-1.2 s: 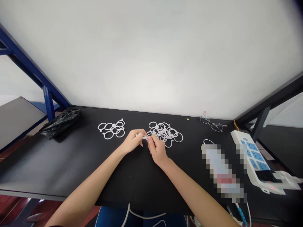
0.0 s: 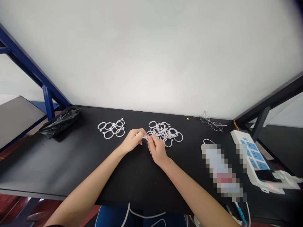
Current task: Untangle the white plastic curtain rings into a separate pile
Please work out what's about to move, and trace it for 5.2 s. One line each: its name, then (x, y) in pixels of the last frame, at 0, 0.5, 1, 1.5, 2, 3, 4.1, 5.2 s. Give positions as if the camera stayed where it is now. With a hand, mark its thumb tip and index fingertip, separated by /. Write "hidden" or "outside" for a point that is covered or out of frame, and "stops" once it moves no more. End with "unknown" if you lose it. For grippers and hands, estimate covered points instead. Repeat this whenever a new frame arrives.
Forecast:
white plastic curtain ring: (143, 137) (143, 137) (143, 137) (143, 137) (143, 136) (120, 125) (116, 130) hidden
left hand: (144, 132)/(145, 138) (143, 133)/(145, 139) (144, 133)/(145, 139) (144, 132)/(145, 139) (151, 136)/(148, 139) (122, 122)/(127, 122) (130, 118)/(135, 120) (151, 142)/(154, 139)

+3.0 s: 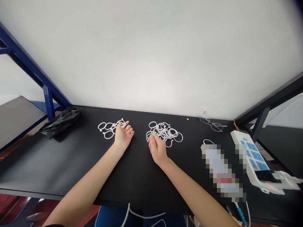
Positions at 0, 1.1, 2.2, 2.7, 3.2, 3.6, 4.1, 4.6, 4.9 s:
left hand: (122, 122)/(127, 122) (130, 119)/(135, 120) (151, 142)/(154, 139) (151, 141)/(154, 140) (151, 140)/(154, 139) (151, 140)/(154, 140) (151, 138)/(154, 139) (149, 133)/(153, 134) (146, 130)/(145, 137)

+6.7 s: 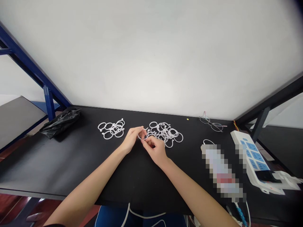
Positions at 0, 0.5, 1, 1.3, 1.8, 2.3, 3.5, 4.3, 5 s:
white plastic curtain ring: (143, 134) (143, 136) (144, 139) (144, 140) (144, 138) (143, 136) (143, 135) (149, 136) (148, 136)
left hand: (144, 126)/(146, 136) (144, 128)/(144, 138) (146, 133)/(138, 140) (147, 134)/(139, 142) (149, 132)/(142, 140) (145, 126)/(141, 137) (145, 125)/(147, 136) (147, 130)/(150, 139) (145, 132)/(147, 138)
right hand: (143, 140)/(146, 147) (147, 137)/(148, 142) (147, 138)/(148, 142) (147, 139)/(147, 142) (148, 138)/(148, 142) (145, 138)/(145, 140) (146, 139)/(146, 145) (153, 134)/(154, 143) (151, 136)/(152, 144)

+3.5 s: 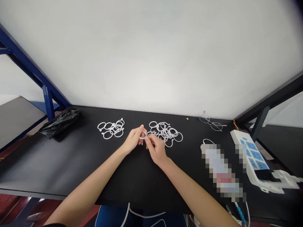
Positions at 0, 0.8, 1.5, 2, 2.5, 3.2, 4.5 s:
white plastic curtain ring: (143, 134) (149, 136) (148, 135) (147, 135) (132, 123) (122, 125) hidden
left hand: (144, 124)/(147, 135) (146, 130)/(149, 139) (145, 132)/(147, 138) (145, 131)/(147, 138) (127, 117)/(137, 124) (118, 123)/(127, 122) (140, 124)/(141, 125)
right hand: (146, 139)/(146, 145) (153, 134)/(154, 143) (151, 136)/(152, 143) (151, 135)/(152, 143) (153, 134)/(151, 130) (158, 136)/(151, 130) (151, 137)/(148, 139)

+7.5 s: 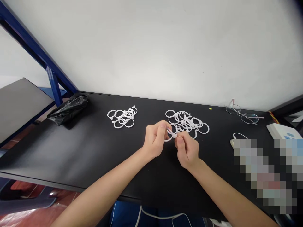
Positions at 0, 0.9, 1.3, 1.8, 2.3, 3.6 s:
white plastic curtain ring: (168, 135) (166, 137) (164, 133) (151, 118) (151, 115) (140, 119)
white plastic curtain ring: hidden hidden hidden (171, 129) (171, 129) (163, 136)
left hand: (163, 122)/(171, 134) (168, 127)/(169, 141) (174, 129)/(169, 137) (149, 104)/(152, 120) (153, 108)/(153, 115) (140, 111)/(151, 113)
right hand: (177, 137)/(175, 144) (172, 141)/(171, 149) (175, 137)/(175, 146) (170, 134)/(171, 124) (167, 136)/(165, 135) (164, 141)/(161, 142)

